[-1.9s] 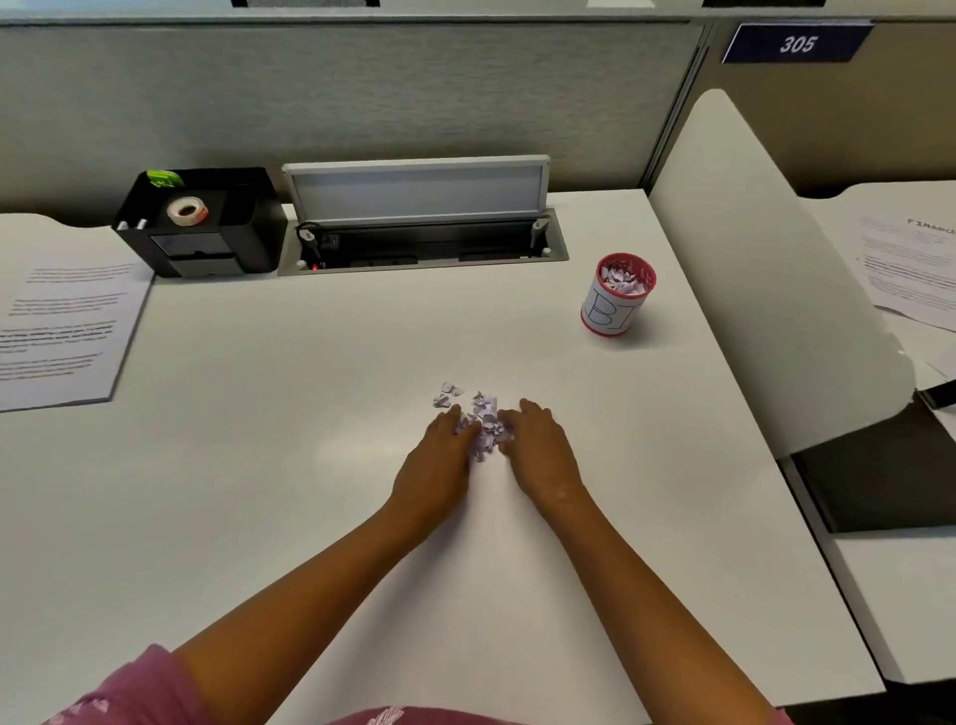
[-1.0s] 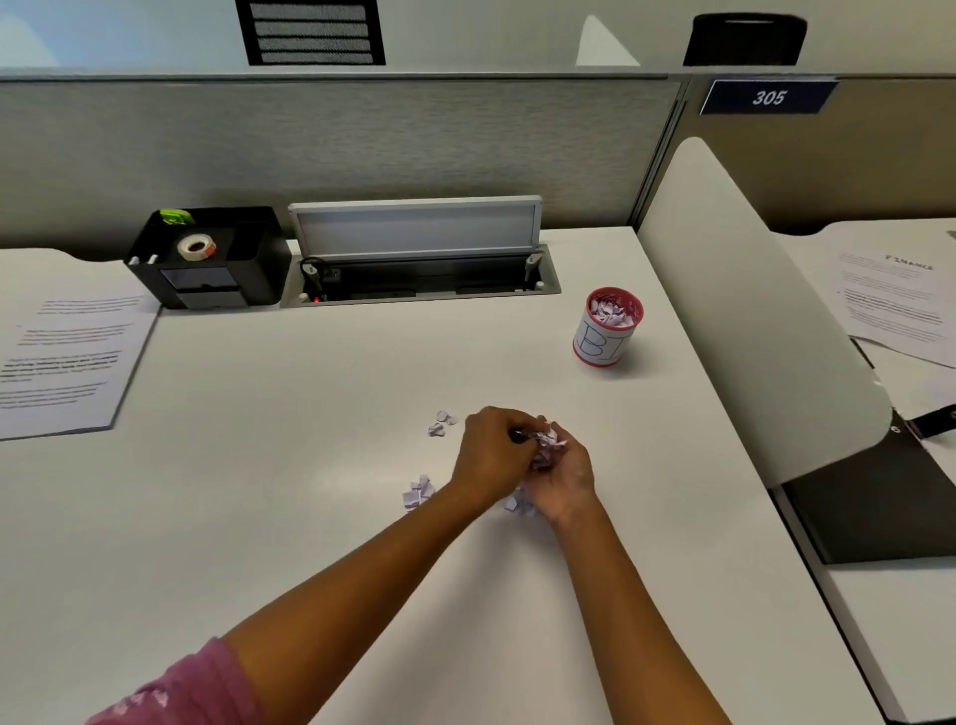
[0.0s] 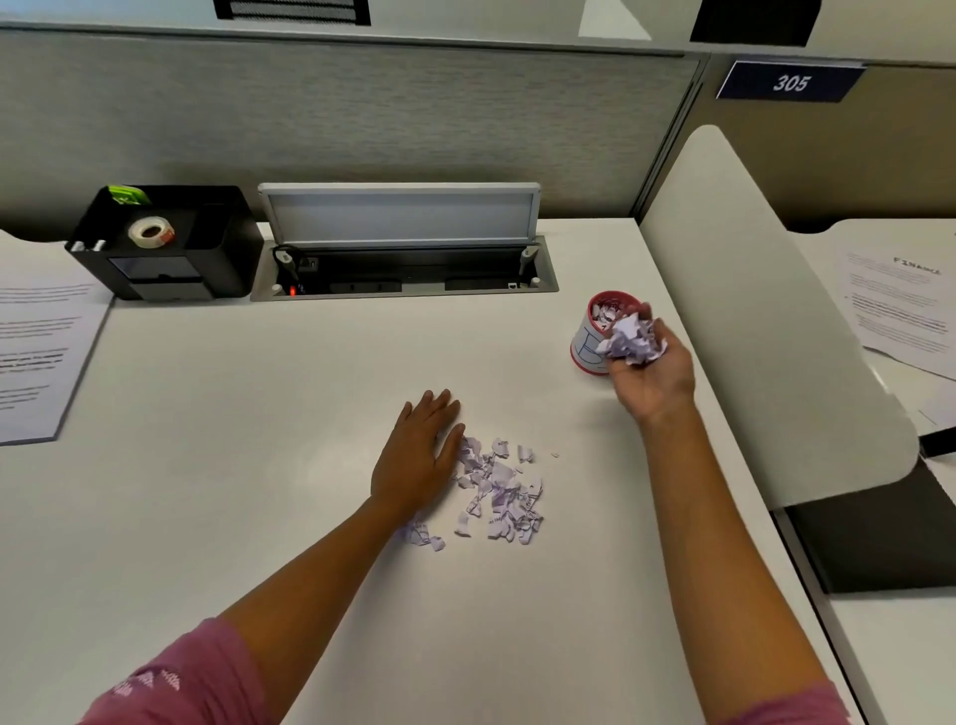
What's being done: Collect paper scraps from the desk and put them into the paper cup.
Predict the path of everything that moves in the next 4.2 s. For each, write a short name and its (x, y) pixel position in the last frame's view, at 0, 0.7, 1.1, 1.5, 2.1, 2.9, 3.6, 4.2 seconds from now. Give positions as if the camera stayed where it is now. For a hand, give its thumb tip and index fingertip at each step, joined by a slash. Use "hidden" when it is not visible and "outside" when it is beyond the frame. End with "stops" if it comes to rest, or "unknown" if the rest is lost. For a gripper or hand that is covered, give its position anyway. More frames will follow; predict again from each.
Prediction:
bunch of white paper scraps: (633, 341) (616, 315) (609, 311) hidden hidden hidden hidden hidden
bunch of white paper scraps: (500, 492) (500, 492) (500, 492) (500, 492) (500, 492) (493, 485) (486, 494) (474, 496)
left hand: (458, 424)/(456, 399) (452, 424)/(455, 400) (453, 424)/(456, 400) (452, 424)/(455, 399) (449, 429)/(455, 406) (449, 431)/(459, 396) (465, 505)/(453, 443) (451, 522)/(434, 460)
right hand: (645, 318)/(631, 303) (644, 277)/(619, 265) (609, 329)/(618, 304) (564, 338)/(601, 316) (632, 363)/(628, 358) (508, 435)/(513, 397) (463, 533)/(528, 465) (467, 527)/(517, 468)

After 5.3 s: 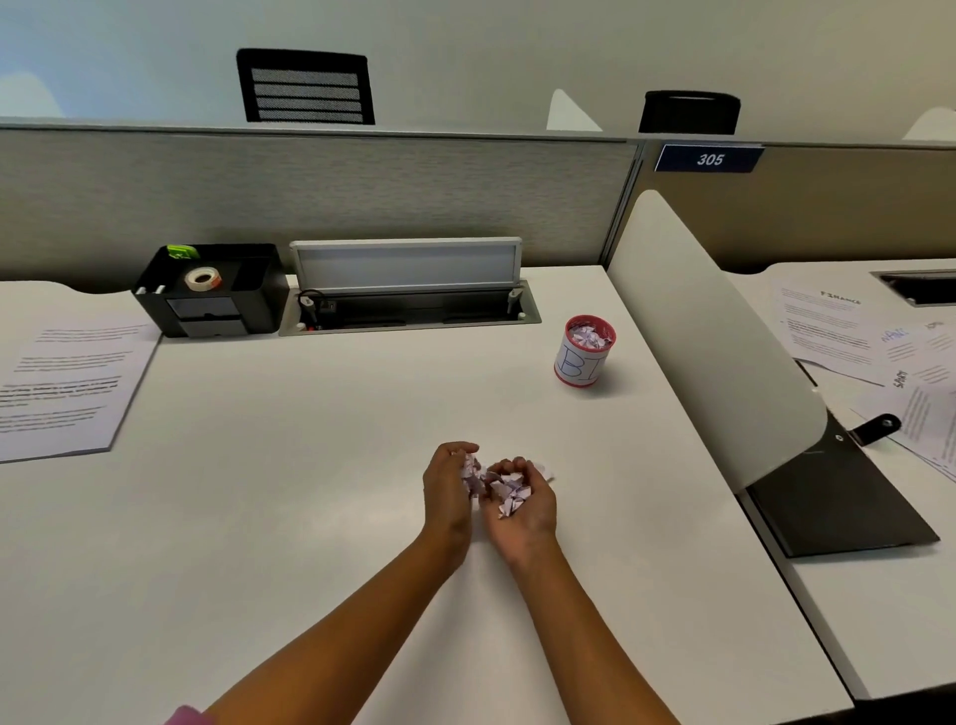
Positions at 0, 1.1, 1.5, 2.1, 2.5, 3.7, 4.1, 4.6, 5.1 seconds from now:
bunch of white paper scraps: (503, 487) (611, 356) (604, 311) (585, 327) (585, 327) hidden hidden hidden hidden
bunch of white paper scraps: hidden (485, 490) (485, 490) (485, 490) (485, 490) (434, 506) (442, 533) (417, 527) (467, 516)
left hand: (465, 463)/(484, 453) (460, 432)/(458, 405) (460, 430)/(458, 405) (458, 431)/(458, 406) (458, 430)/(457, 407) (379, 451)/(396, 437) (377, 463)/(394, 448) (382, 466)/(397, 449) (405, 475)/(416, 453)
right hand: (516, 463)/(512, 461) (621, 341)/(609, 324) (624, 281)/(599, 297) (606, 308)/(589, 312) (553, 351)/(581, 338) (409, 506)/(415, 463) (437, 556)/(470, 484) (396, 525)/(407, 486) (486, 471)/(484, 458)

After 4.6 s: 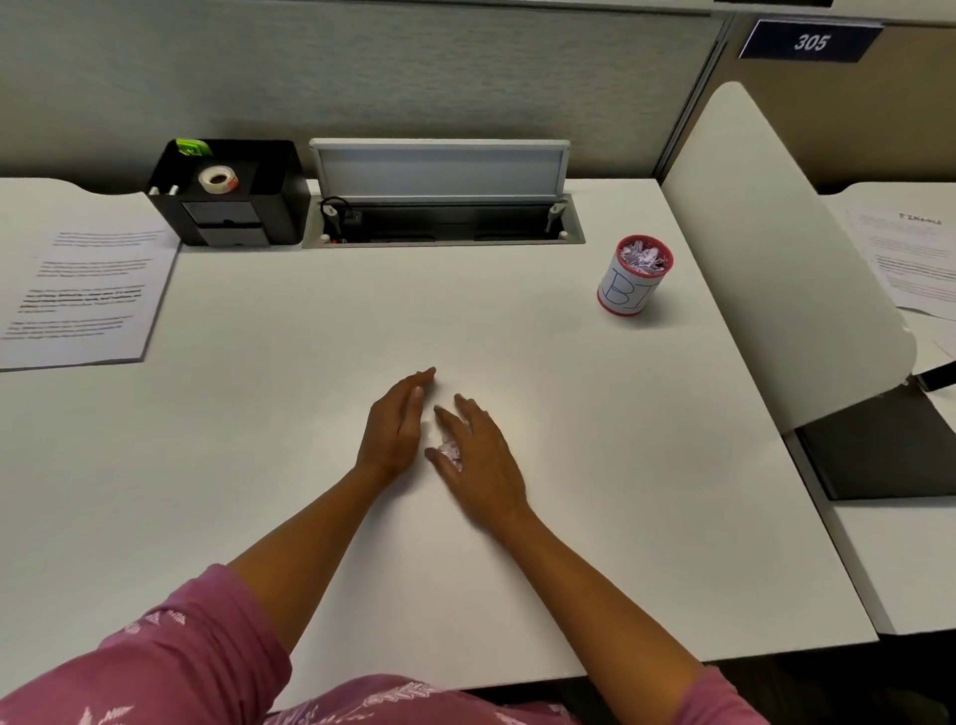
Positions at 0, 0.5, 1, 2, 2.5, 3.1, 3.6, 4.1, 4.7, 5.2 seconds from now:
bunch of white paper scraps: (451, 450) (504, 443) (492, 408) (595, 368) (677, 252) (640, 257) stops
tiny white paper bits: hidden hidden hidden (538, 456) (538, 456) (538, 456) (538, 456) (538, 456) (540, 456) (562, 436)
left hand: (417, 389)/(432, 373) (440, 399)/(450, 378) (439, 400)/(449, 374) (475, 345)/(471, 318) (474, 343)/(472, 318) (478, 343)/(472, 316) (479, 344)/(473, 317) (479, 343)/(473, 318) (474, 346)/(470, 320) (467, 363)/(469, 338)
right hand: (431, 447)/(442, 410) (526, 399)/(523, 386) (489, 436)/(489, 421) (598, 332)/(591, 325) (713, 211)/(688, 221) (681, 190)/(632, 216) (615, 277)/(634, 253) (644, 234)/(639, 248) (530, 439)/(559, 401) (510, 450)/(492, 419)

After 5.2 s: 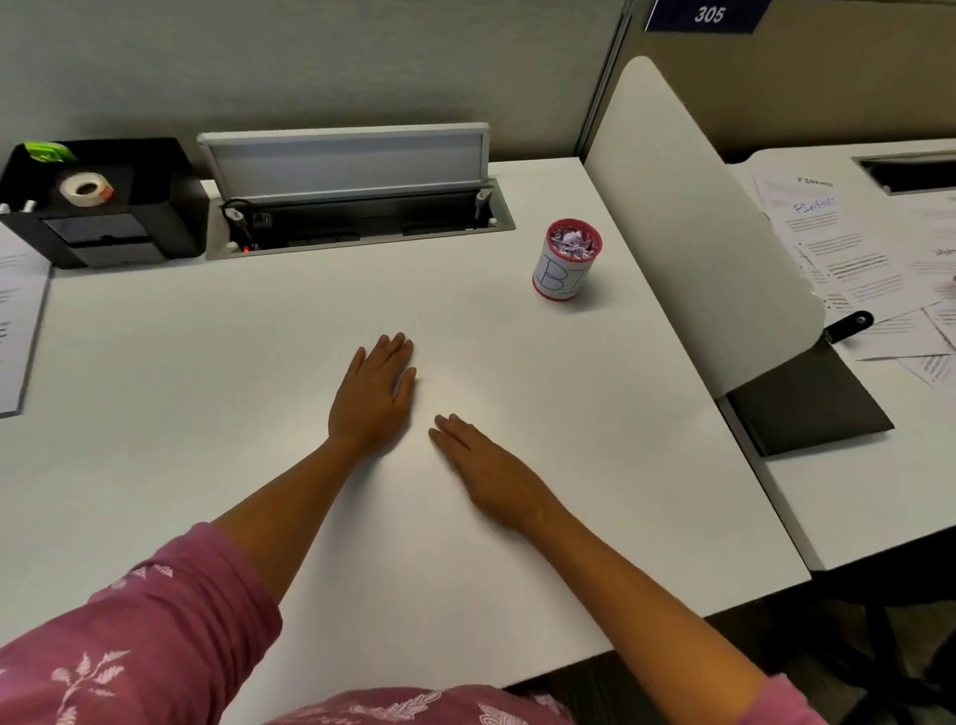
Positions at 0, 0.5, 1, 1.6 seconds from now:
tiny white paper bits: (513, 432) (534, 408) (552, 387) (585, 226)
right hand: (462, 455)/(440, 425) (516, 471)/(495, 474) (556, 380)/(548, 376) (592, 217)/(584, 218)

